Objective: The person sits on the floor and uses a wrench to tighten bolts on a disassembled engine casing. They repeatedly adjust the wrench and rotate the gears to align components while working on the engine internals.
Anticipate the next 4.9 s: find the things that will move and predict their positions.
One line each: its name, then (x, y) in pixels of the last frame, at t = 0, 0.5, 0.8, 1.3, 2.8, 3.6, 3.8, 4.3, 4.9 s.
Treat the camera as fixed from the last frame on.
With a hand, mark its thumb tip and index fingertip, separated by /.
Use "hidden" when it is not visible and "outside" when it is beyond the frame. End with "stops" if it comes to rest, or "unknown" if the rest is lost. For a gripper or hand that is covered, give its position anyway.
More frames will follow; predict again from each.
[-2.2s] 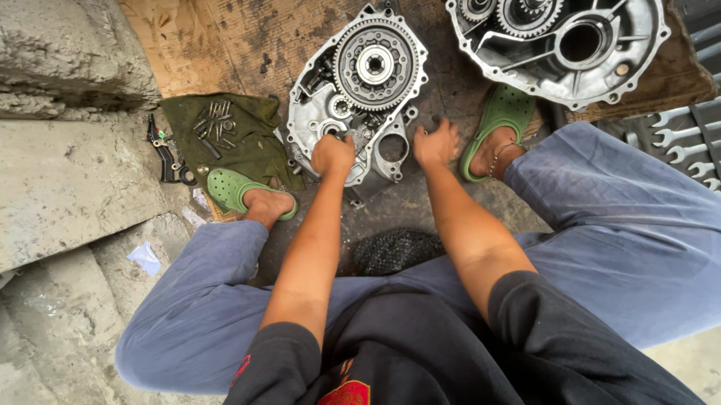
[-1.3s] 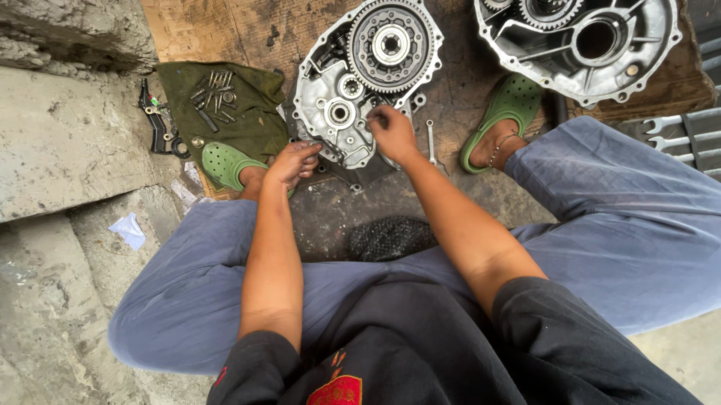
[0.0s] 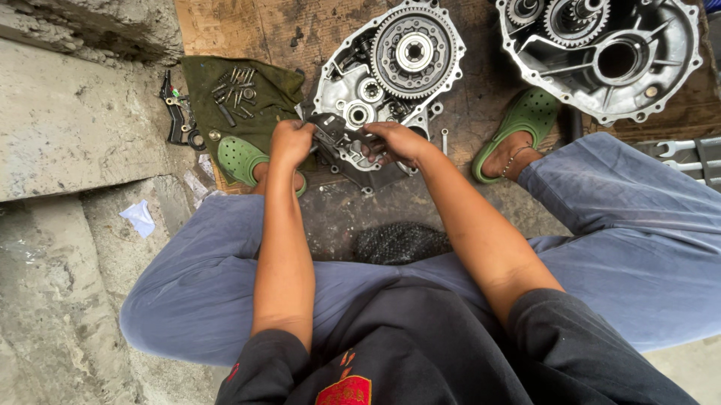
dark metal lever bracket: (336, 134) (349, 120) (357, 139) (365, 137) (367, 150) (368, 150) (369, 151) (369, 149) (369, 145)
left hand: (311, 126)/(309, 132) (336, 123)/(332, 123) (349, 132)/(343, 132) (354, 138)/(335, 149) (348, 145)/(329, 166) (349, 144)/(329, 162) (351, 146)/(329, 162) (350, 146)/(329, 167) (352, 141)/(328, 155)
right hand: (366, 127)/(359, 136) (371, 114)/(371, 116) (375, 145)/(376, 139) (384, 151)/(384, 142) (377, 163)/(383, 169) (380, 160)/(387, 166) (381, 163)/(386, 168) (382, 160)/(389, 165) (384, 155)/(389, 161)

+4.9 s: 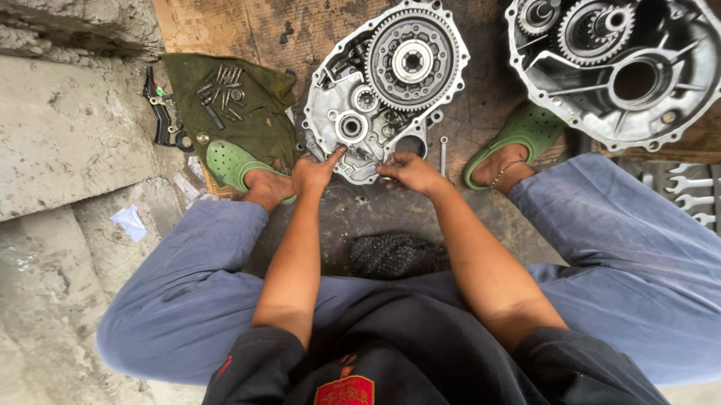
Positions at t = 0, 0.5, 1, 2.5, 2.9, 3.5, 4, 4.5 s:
right hand: (378, 169)/(383, 172) (379, 167)/(385, 170) (380, 167)/(385, 170) (365, 148)/(374, 143) (350, 150)/(356, 143) (346, 147)/(354, 141) (380, 132)/(379, 130) (373, 166)/(376, 148)

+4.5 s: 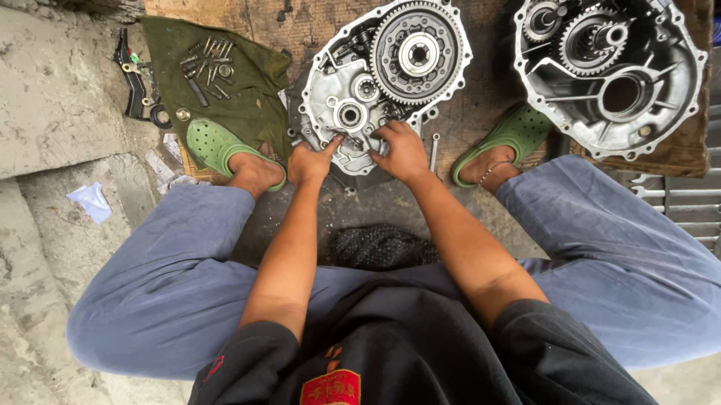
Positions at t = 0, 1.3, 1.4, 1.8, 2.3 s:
dark metal lever bracket: (356, 142) (357, 143) (357, 142) (357, 146) (344, 152)
right hand: (370, 155)/(374, 138) (363, 156)/(369, 146) (362, 155)/(369, 145) (366, 156)/(371, 145) (335, 135)/(328, 121)

